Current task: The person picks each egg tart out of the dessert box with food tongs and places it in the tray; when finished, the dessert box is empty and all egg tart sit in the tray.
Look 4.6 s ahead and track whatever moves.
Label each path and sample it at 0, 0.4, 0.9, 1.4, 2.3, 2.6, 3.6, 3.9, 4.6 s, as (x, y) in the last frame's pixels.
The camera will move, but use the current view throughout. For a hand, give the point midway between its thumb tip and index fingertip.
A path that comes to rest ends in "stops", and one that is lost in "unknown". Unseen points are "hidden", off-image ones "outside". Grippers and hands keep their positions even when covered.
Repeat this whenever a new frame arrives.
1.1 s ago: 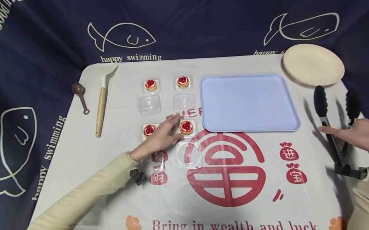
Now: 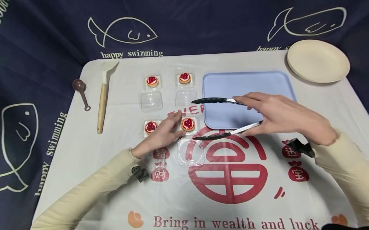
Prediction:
black and steel food tongs: (245, 116) (235, 111) (228, 109) (223, 108) (253, 90) (264, 85) (260, 87) (258, 90) (248, 102)
egg tart with red berries: (188, 124) (188, 124) (188, 124) (188, 124) (210, 94) (222, 87) stops
right hand: (244, 118) (229, 115) (224, 115) (221, 116) (249, 94) (257, 87) (255, 89) (255, 92) (243, 104)

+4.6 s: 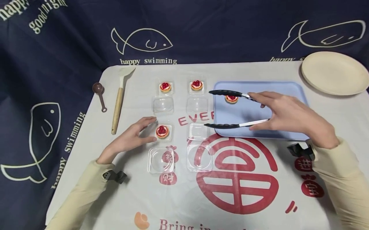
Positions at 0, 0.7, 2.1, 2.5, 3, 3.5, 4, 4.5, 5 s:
black and steel food tongs: (259, 111) (210, 118) (183, 111) (190, 109) (246, 91) (298, 99) (299, 103) (301, 105) (292, 105)
egg tart with red berries: (162, 132) (162, 132) (161, 132) (163, 128) (201, 101) (253, 98) stops
left hand: (160, 129) (160, 129) (160, 128) (161, 129) (160, 131) (160, 131) (160, 131) (157, 125) (184, 84)
right hand: (254, 113) (207, 121) (185, 121) (188, 116) (240, 97) (293, 102) (295, 105) (298, 106) (291, 107)

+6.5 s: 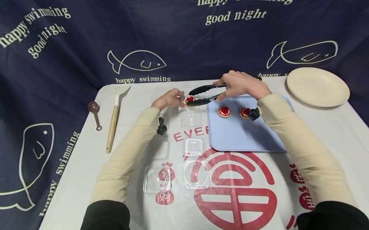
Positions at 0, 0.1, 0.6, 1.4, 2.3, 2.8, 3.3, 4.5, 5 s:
black and steel food tongs: (221, 90) (220, 90) (216, 91) (241, 108) (266, 127) (266, 131) (267, 132) (233, 115) (196, 89)
egg tart with red berries: (190, 100) (190, 100) (190, 100) (205, 114) (226, 128) stops
left hand: (189, 101) (189, 101) (190, 103) (188, 103) (187, 105) (188, 101) (184, 94) (157, 101) (157, 101)
right hand: (218, 92) (217, 92) (214, 94) (238, 112) (261, 130) (261, 132) (264, 134) (230, 117) (191, 93)

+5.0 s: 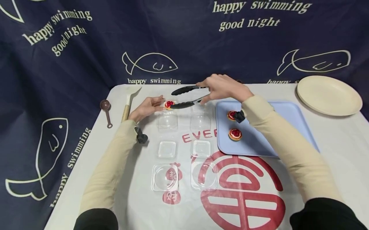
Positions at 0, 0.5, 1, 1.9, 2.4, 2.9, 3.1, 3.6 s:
black and steel food tongs: (206, 93) (195, 92) (192, 91) (208, 91) (271, 114) (305, 139) (303, 139) (319, 142)
egg tart with red berries: (170, 105) (170, 105) (169, 104) (176, 100) (229, 116) (257, 133) stops
right hand: (202, 96) (193, 94) (191, 94) (204, 94) (267, 117) (299, 141) (298, 142) (319, 142)

